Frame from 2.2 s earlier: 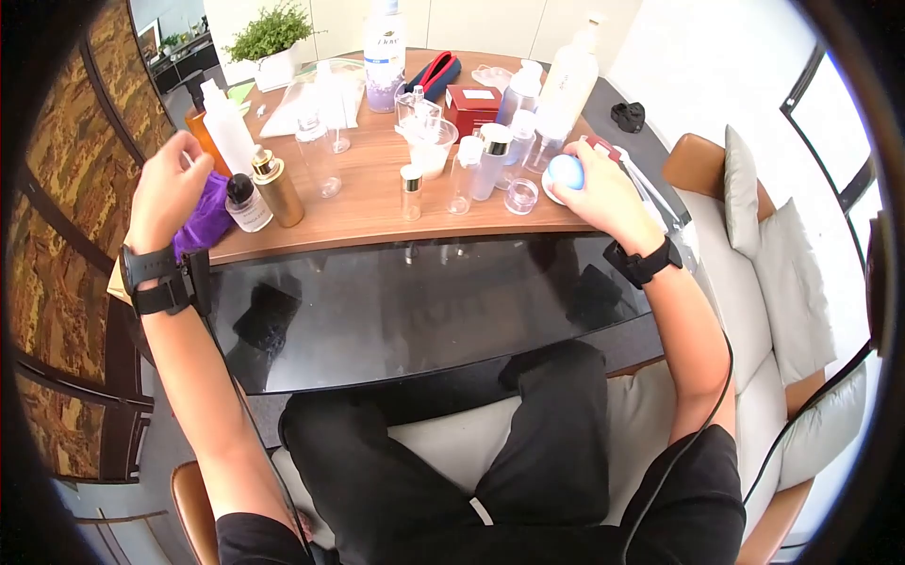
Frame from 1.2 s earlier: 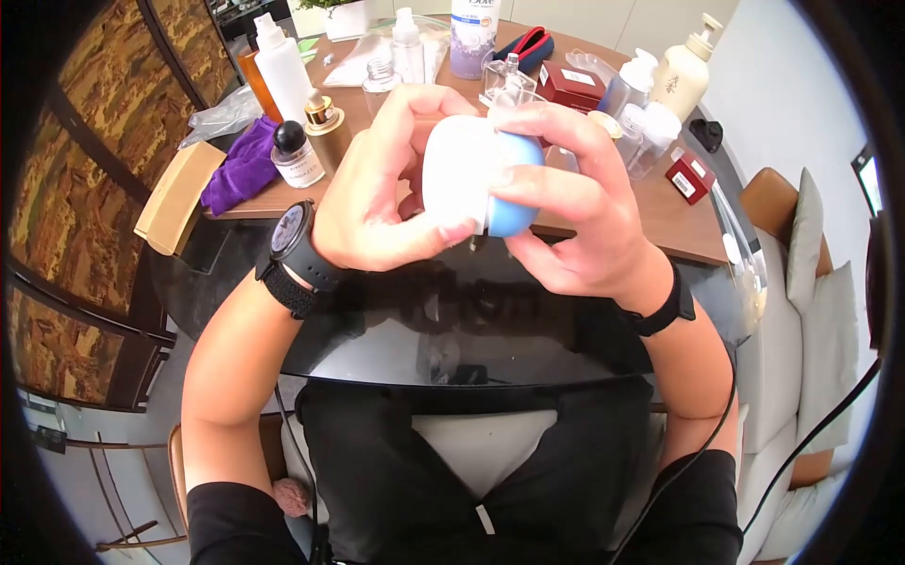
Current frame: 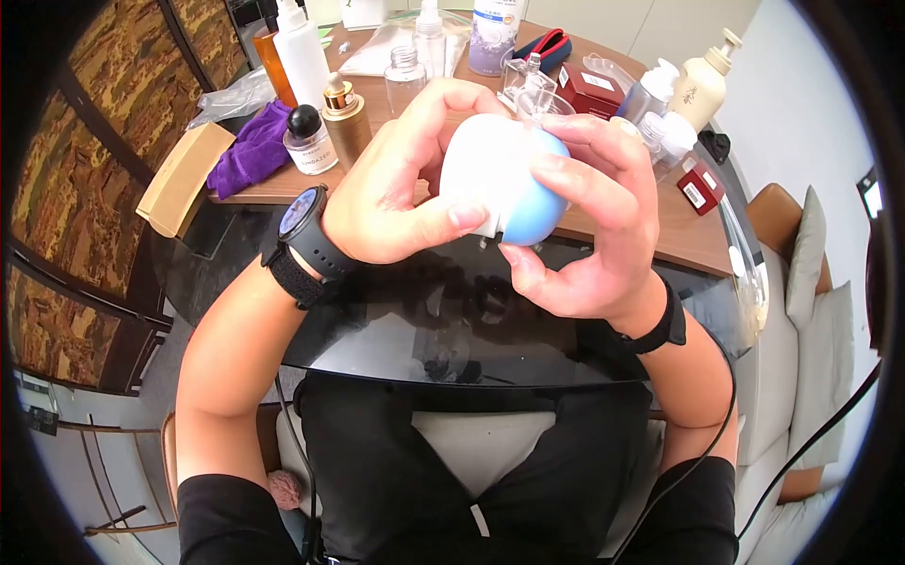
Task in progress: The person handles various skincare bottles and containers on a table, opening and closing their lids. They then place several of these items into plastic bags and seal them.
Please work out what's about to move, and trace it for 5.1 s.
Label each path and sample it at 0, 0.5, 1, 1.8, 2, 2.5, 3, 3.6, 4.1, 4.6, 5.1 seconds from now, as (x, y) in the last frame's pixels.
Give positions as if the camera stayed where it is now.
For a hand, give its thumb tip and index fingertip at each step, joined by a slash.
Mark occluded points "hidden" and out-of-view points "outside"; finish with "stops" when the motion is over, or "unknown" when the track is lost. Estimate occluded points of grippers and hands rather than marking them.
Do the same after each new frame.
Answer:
white cream jar with blue lid: (502, 178) (512, 168) (521, 186) (762, 141) (732, 196) (700, 206) (692, 203) stops
wide clear bottle with white cap: (673, 144) (673, 144) (673, 144) (673, 144) (673, 144) (673, 144) (674, 153) (752, 99) (527, 165) (510, 172) (515, 171)
left hand: (484, 219)/(496, 105) (490, 226)/(492, 118) (490, 249)/(495, 132) (504, 225)/(510, 159) (511, 226)/(520, 176) (500, 210)/(500, 183) (500, 207)/(493, 194) (501, 210)/(509, 151) (499, 210)/(524, 133) (495, 223)/(506, 132) (491, 217)/(500, 129)
right hand: (514, 233)/(533, 159) (553, 216)/(550, 120) (514, 255)/(552, 149) (738, 135)/(746, 113) (713, 187)/(720, 165) (686, 207)/(706, 183) (677, 141)/(690, 121) (775, 105)/(800, 92) (560, 206)/(582, 126) (551, 215)/(575, 118) (558, 200)/(593, 97)

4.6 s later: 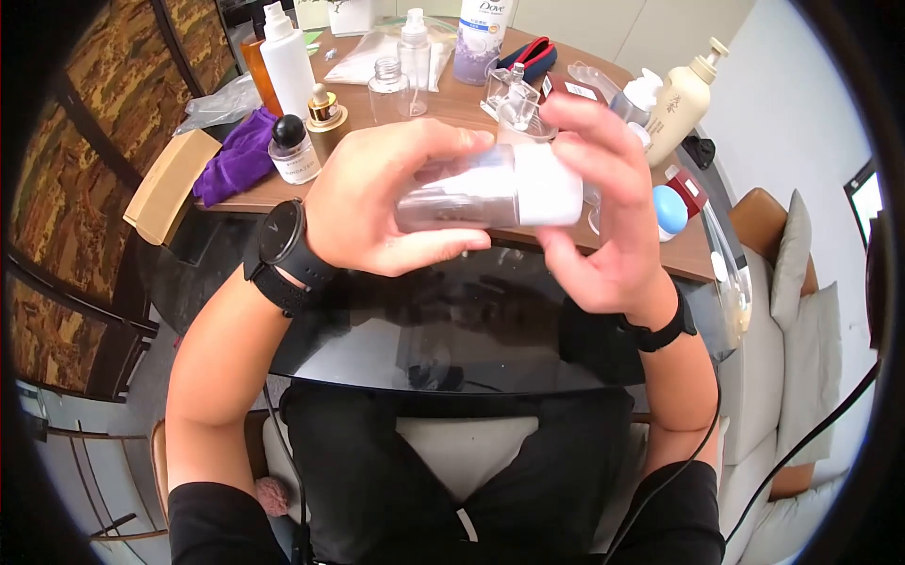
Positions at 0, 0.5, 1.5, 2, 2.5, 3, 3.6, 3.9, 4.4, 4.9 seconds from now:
wide clear bottle with white cap: (488, 188) (492, 187) (490, 180) (485, 170) (492, 181) (721, 137) (662, 147) (651, 155) (654, 153) (657, 151)
frosted bottle with gold cap: (592, 170) (592, 170) (592, 170) (592, 170) (592, 170) (592, 170) (592, 170) (592, 170) (592, 170) (636, 141)
left hand: (473, 236)/(485, 148) (470, 230)/(480, 144) (469, 222)/(482, 131) (469, 214)/(471, 117) (473, 233)/(481, 129) (477, 224)/(443, 65) (465, 194)/(485, 136) (465, 196)/(485, 146) stops
right hand: (529, 228)/(553, 134) (536, 214)/(572, 112) (541, 216)/(568, 128) (568, 204)/(603, 130) (531, 228)/(562, 133) (730, 195)/(791, 147) (664, 134)/(678, 112) (655, 144)/(668, 119) (641, 148)/(630, 101) (669, 139)/(673, 100)

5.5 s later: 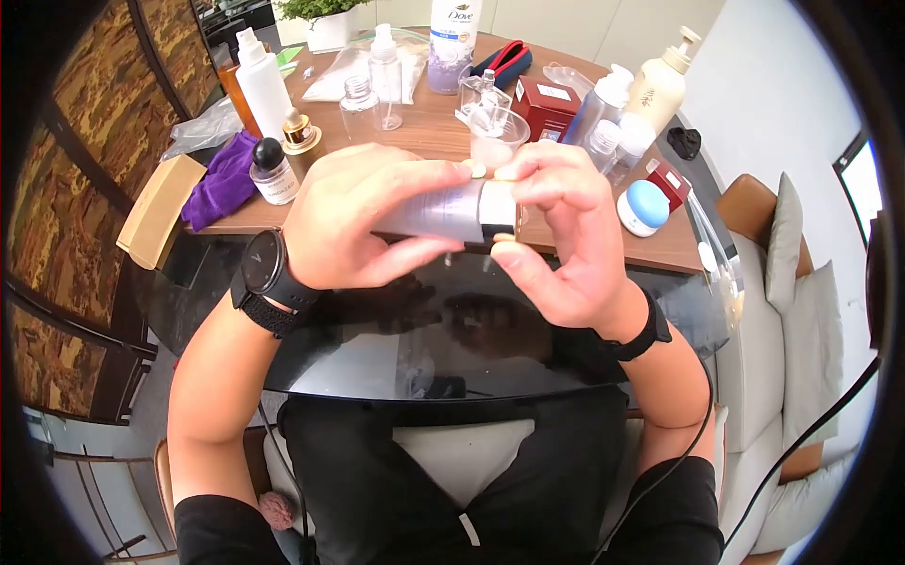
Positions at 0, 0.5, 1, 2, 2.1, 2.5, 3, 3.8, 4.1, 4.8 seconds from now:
frosted bottle with gold cap: (447, 212) (439, 204) (447, 216) (437, 202) (438, 203) (438, 203) (432, 204) (433, 199) (438, 204) (440, 213)
left hand: (446, 248)/(465, 172) (445, 247)/(454, 169) (449, 255)/(458, 170) (441, 233)/(434, 164) (443, 234)/(436, 163) (449, 243)/(438, 160) (436, 235)/(432, 170) (442, 239)/(433, 154) (445, 244)/(431, 155) (450, 262)/(442, 166)
right hand: (496, 251)/(519, 185) (494, 233)/(512, 166) (488, 251)/(502, 161) (525, 220)/(506, 173) (520, 222)/(503, 171) (495, 231)/(515, 153) (498, 226)/(507, 165) (506, 340)/(534, 285) (537, 222)/(550, 126) (499, 241)/(508, 168)

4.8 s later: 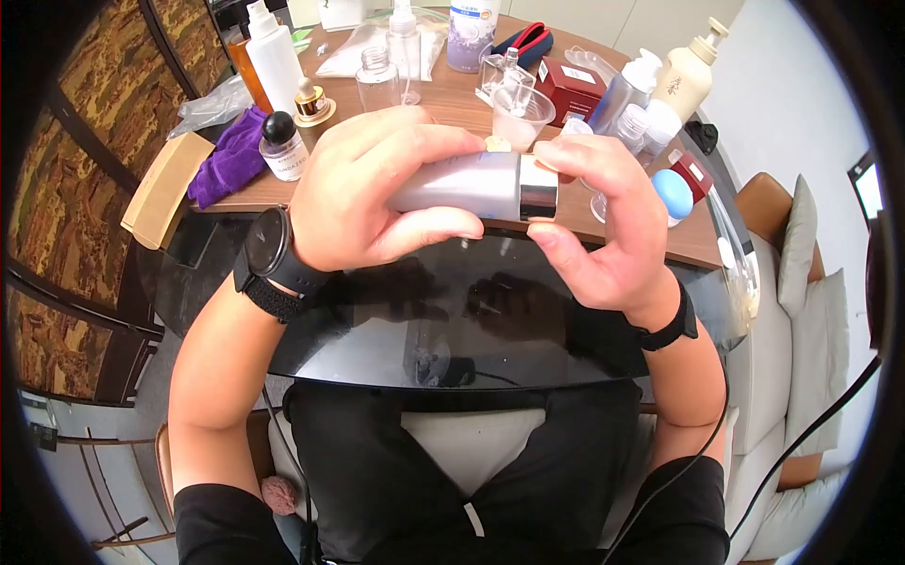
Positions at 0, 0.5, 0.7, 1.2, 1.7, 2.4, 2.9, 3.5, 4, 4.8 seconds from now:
frosted bottle with gold cap: (474, 185) (689, 100) (651, 104) (594, 125) stops
slim clear bottle with translucent cap: (575, 133) (575, 133) (575, 133) (575, 133) (575, 133) (566, 190) (485, 193) (493, 186) (497, 184) (488, 171)
left hand: (474, 243)/(469, 138) (445, 158)/(444, 81) (443, 164)/(456, 111) (446, 173)/(459, 128) (446, 173)/(458, 130) (473, 211)/(484, 147) (477, 226)/(494, 159) (478, 221)/(491, 158) (476, 221)/(490, 156) (462, 205)/(475, 137)
right hand: (529, 222)/(545, 143) (732, 135)/(750, 90) (681, 102)/(691, 77) (600, 135)/(603, 113) (608, 127)/(613, 101) (584, 178)/(600, 145) (541, 197)/(553, 175) (547, 192)/(541, 166) (532, 214)/(549, 138) (574, 184)/(594, 156)

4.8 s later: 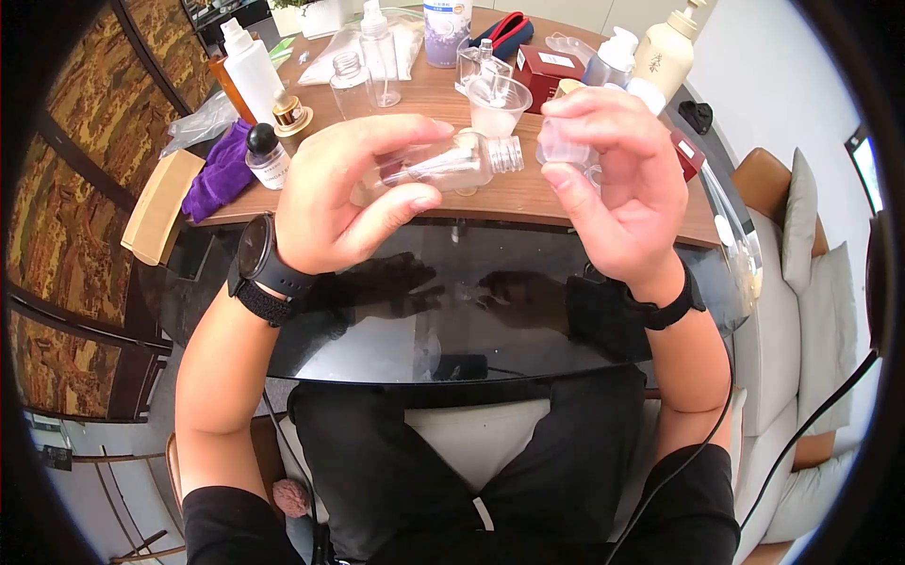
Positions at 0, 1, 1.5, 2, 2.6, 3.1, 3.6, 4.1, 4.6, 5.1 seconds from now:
slim clear bottle with translucent cap: (441, 162) (442, 163) (454, 181) (467, 173) (553, 133) (544, 145) (546, 134) (549, 121) stops
small glass vial with gold cap: (467, 141) (467, 141) (467, 141) (467, 141) (467, 141) (461, 166) (456, 188) (475, 176) (470, 166) (457, 180)
left hand: (432, 198)/(437, 130) (441, 205)/(443, 131) (447, 218)/(452, 142) (448, 218)/(456, 140) (449, 215)/(488, 143) (431, 189)/(466, 164) (440, 198)/(450, 181) (443, 201)/(460, 153) (432, 191)/(426, 142) (418, 187)/(406, 170)
right hand: (542, 168)/(556, 136) (536, 179)/(540, 127) (537, 193)/(535, 151) (513, 199)/(524, 144) (577, 113)/(579, 87) (565, 120)/(577, 105) (511, 196)/(511, 177) (508, 207)/(506, 189) (509, 192)/(521, 144) (504, 210)/(510, 182)

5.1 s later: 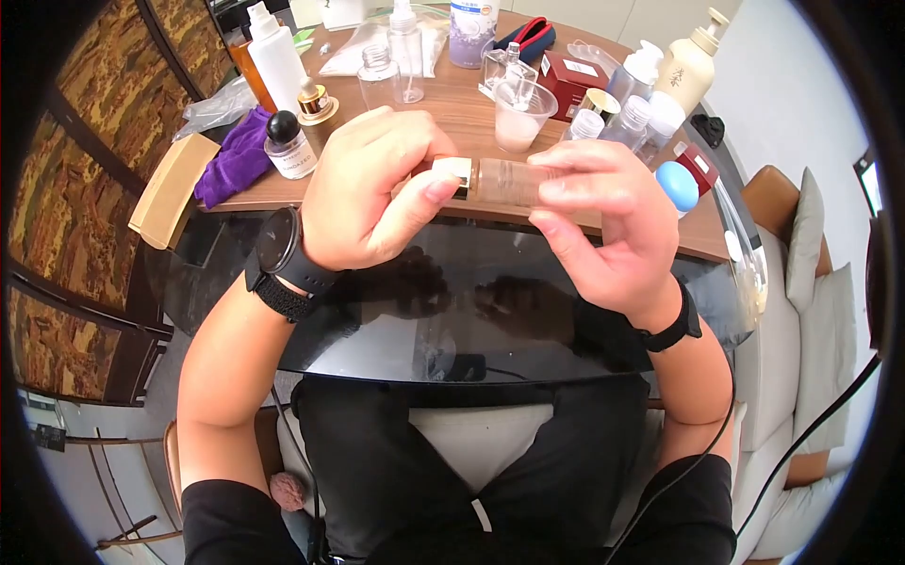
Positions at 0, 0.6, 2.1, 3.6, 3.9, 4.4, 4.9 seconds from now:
small glass vial with gold cap: (495, 181) (509, 191) (511, 186) (509, 154) (501, 155) stops
perfume bottle with round black cap: (288, 145) (288, 145) (288, 145) (288, 145) (289, 146) (290, 146) (238, 113)
left hand: (457, 185)/(438, 168) (456, 174)/(444, 181) (458, 216)/(459, 87) (449, 162)/(462, 118) (287, 58)/(287, 35) (262, 100)/(251, 104) (229, 83)/(211, 88)
right hand: (535, 214)/(546, 187) (542, 216)/(542, 220) (532, 216)/(552, 171) (509, 175)/(510, 128) (509, 176)/(513, 125) (523, 169)/(531, 117) (525, 179)/(529, 146)

